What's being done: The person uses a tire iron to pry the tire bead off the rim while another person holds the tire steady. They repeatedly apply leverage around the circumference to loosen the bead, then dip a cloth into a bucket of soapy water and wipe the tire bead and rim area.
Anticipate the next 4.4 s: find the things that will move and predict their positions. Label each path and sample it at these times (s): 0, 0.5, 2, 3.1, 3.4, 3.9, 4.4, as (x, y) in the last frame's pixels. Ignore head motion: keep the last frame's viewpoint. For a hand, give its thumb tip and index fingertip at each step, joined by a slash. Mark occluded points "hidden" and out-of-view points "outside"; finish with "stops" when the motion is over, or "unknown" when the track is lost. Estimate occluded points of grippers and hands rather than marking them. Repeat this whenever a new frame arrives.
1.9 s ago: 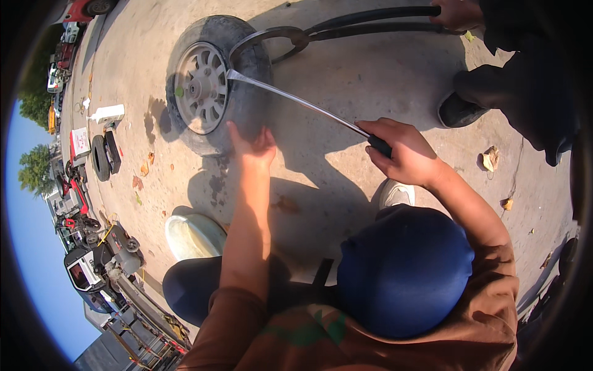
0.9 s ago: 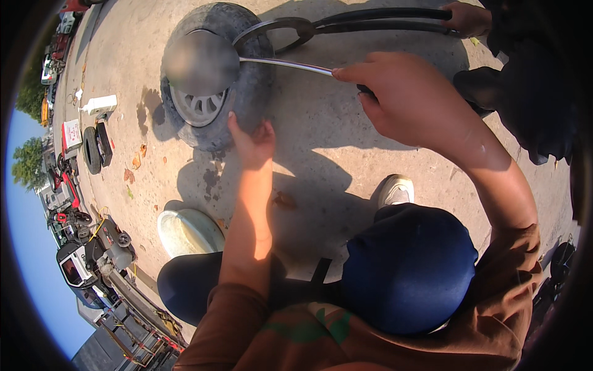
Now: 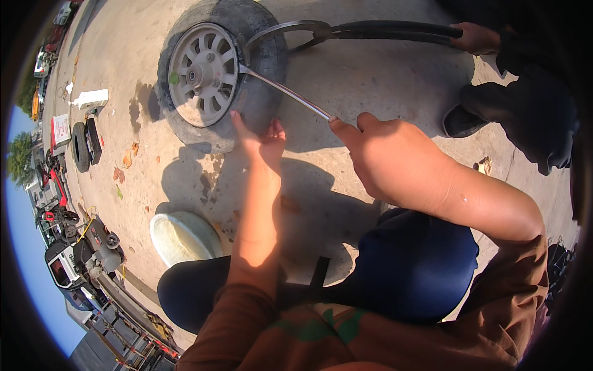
steel tire iron with green-black handle: (306, 103) (327, 110) (296, 78) (304, 81) (301, 78) (282, 70) (282, 78)
small wheel with worn black tire and silver rim: (215, 74) (215, 76) (227, 69) stops
left hand: (229, 110)/(257, 112) (234, 112)/(251, 116) (344, 90)/(308, 93) (346, 91)/(319, 93) (341, 89)/(316, 90) (326, 82)/(297, 87) (327, 95)/(298, 90)
right hand: (366, 160)/(347, 124) (356, 150)/(333, 116) (358, 106)/(339, 96) (367, 103)/(350, 105) (366, 108)/(344, 96) (318, 80)/(317, 87) (324, 104)/(322, 94)

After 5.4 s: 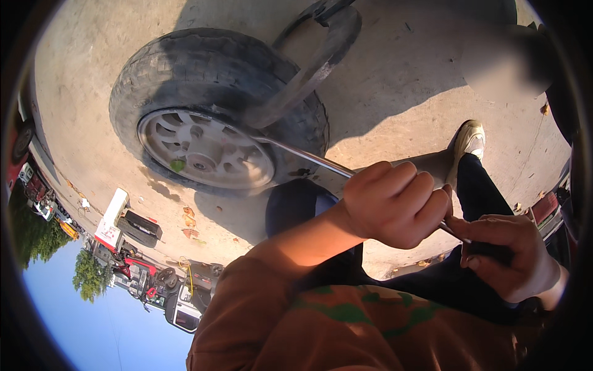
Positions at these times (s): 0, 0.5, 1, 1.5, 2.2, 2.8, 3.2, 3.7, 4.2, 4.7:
steel tire iron with green-black handle: (380, 189) (375, 173) (373, 186) (387, 192) (376, 196) (372, 206) (365, 209) (363, 205) (361, 198) (367, 189)
left hand: (429, 188)/(414, 203) (421, 173)/(415, 183) (426, 187)/(409, 209) (423, 199)/(406, 214) (429, 209)/(415, 224) (179, 54)/(156, 7) (193, 54)/(181, 9) (208, 53)/(184, 10) (205, 65)/(176, 11) (204, 72)/(170, 17)
right hand: (477, 264)/(456, 227) (466, 225)/(448, 199) (466, 265)/(451, 227) (481, 283)/(458, 227) (467, 310)/(458, 251) (456, 313)/(442, 260) (458, 318)/(446, 266) (462, 313)/(448, 260) (457, 305)/(440, 257) (475, 297)/(464, 239)

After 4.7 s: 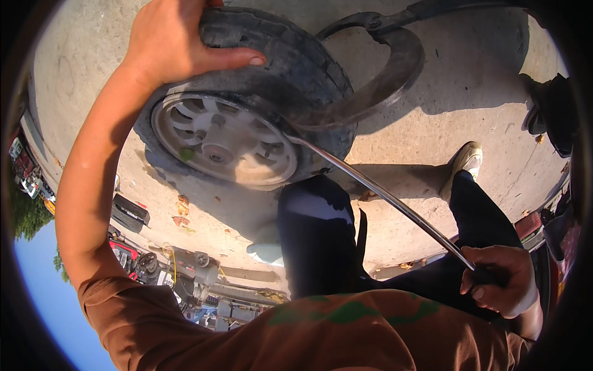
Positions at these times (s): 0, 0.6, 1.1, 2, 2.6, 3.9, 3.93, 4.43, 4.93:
steel tire iron with green-black handle: (389, 198) (390, 217) (399, 206) (400, 220) (428, 241) (427, 182) (423, 177) (384, 157) (404, 181)
small wheel with worn black tire and silver rim: (241, 104) (245, 102) (242, 108) (246, 105) (237, 111) (229, 109) stops
left hand: (250, 62)/outside (267, 71)/outside (253, 50)/outside (242, 49)/outside (243, 32)/(190, 2) (351, 155)/(347, 152) (350, 152)/(347, 149) (422, 150)/(409, 159) (433, 152)/(407, 179)
right hand: (473, 294)/(467, 248) (459, 327)/(455, 280) (466, 309)/(463, 257) (440, 314)/(443, 278) (457, 294)/(452, 256) (481, 216)/(470, 188) (476, 212)/(465, 185) (440, 197)/(432, 177) (461, 229)/(448, 202)

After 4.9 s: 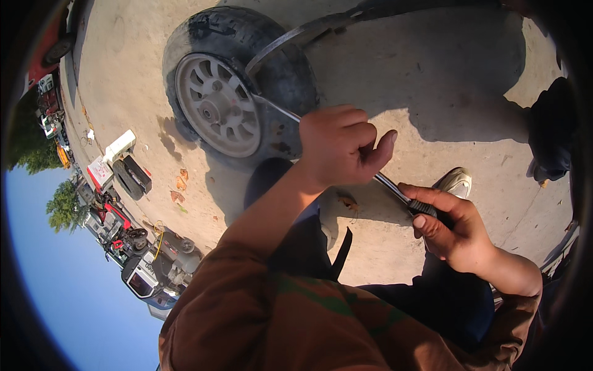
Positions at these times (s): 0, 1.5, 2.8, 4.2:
steel tire iron with green-black handle: (352, 155) (339, 144) (334, 126) (344, 149)
left hand: (386, 133)/(354, 151) (384, 110)/(352, 136) (368, 79)/(347, 115) (378, 115)/(348, 137)
right hand: (417, 222)/(404, 191) (438, 237)/(423, 197) (434, 234)/(424, 179) (448, 246)/(433, 205)

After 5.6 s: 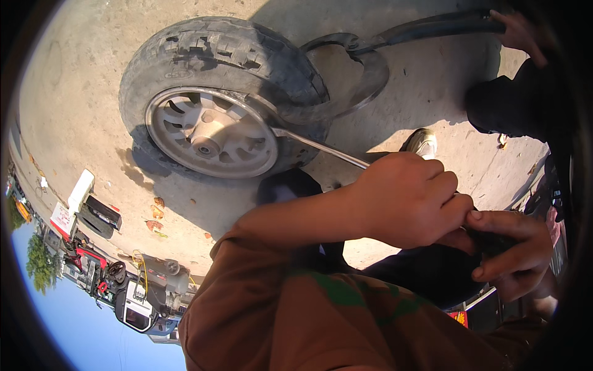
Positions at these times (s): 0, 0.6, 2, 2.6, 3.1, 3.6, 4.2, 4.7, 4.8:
steel tire iron with green-black handle: (394, 181) (378, 160) (382, 185) (373, 208) (369, 209) (370, 191) stops
left hand: (455, 235)/(438, 209) (438, 196)/(419, 183) (439, 240)/(425, 213) (413, 269)/(399, 245) (407, 263)/(396, 246) (425, 233)/(415, 221) (425, 234)/(415, 221) (421, 237)/(411, 226) (421, 241)/(412, 228)
right hand: (473, 286)/(468, 295) (452, 208)/(454, 205) (459, 262)/(463, 261) (441, 302)/(426, 294) (435, 301)/(420, 290) (451, 267)/(445, 258) (451, 266)/(441, 258) (448, 272)/(437, 263) (446, 274)/(437, 265)

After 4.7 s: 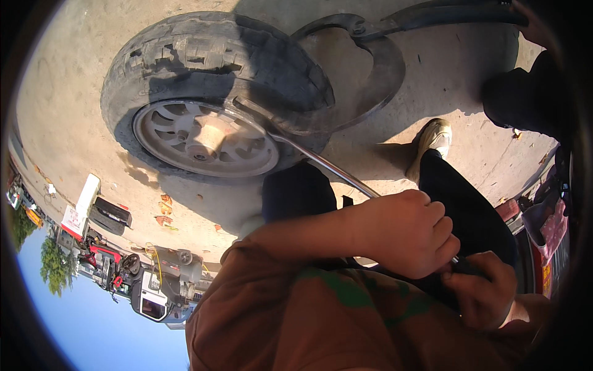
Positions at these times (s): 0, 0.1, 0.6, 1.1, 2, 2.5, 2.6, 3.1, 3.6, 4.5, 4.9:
steel tire iron with green-black handle: (380, 198) (378, 200) (373, 204) (375, 208) (370, 210) (368, 206) (367, 205) (373, 206) (376, 165) (402, 194) (407, 235)
left hand: (432, 250)/(423, 241) (432, 256)/(424, 242) (421, 258)/(415, 247) (198, 88)/(177, 17) (202, 74)/(189, 16) (175, 82)/(159, 24) (177, 81)/(158, 25) (176, 76)/(159, 21) (167, 66)/(156, 17) (177, 55)/(163, 12) (186, 50)/(167, 7)
right hand: (456, 286)/(446, 279) (453, 288)/(445, 281) (444, 292)/(434, 286) (440, 292)/(430, 281) (431, 308)/(430, 290) (427, 305)/(422, 287) (427, 309)/(421, 289) (437, 300)/(433, 288) (446, 220)/(436, 217) (478, 276)/(475, 256) (450, 329)/(451, 294)

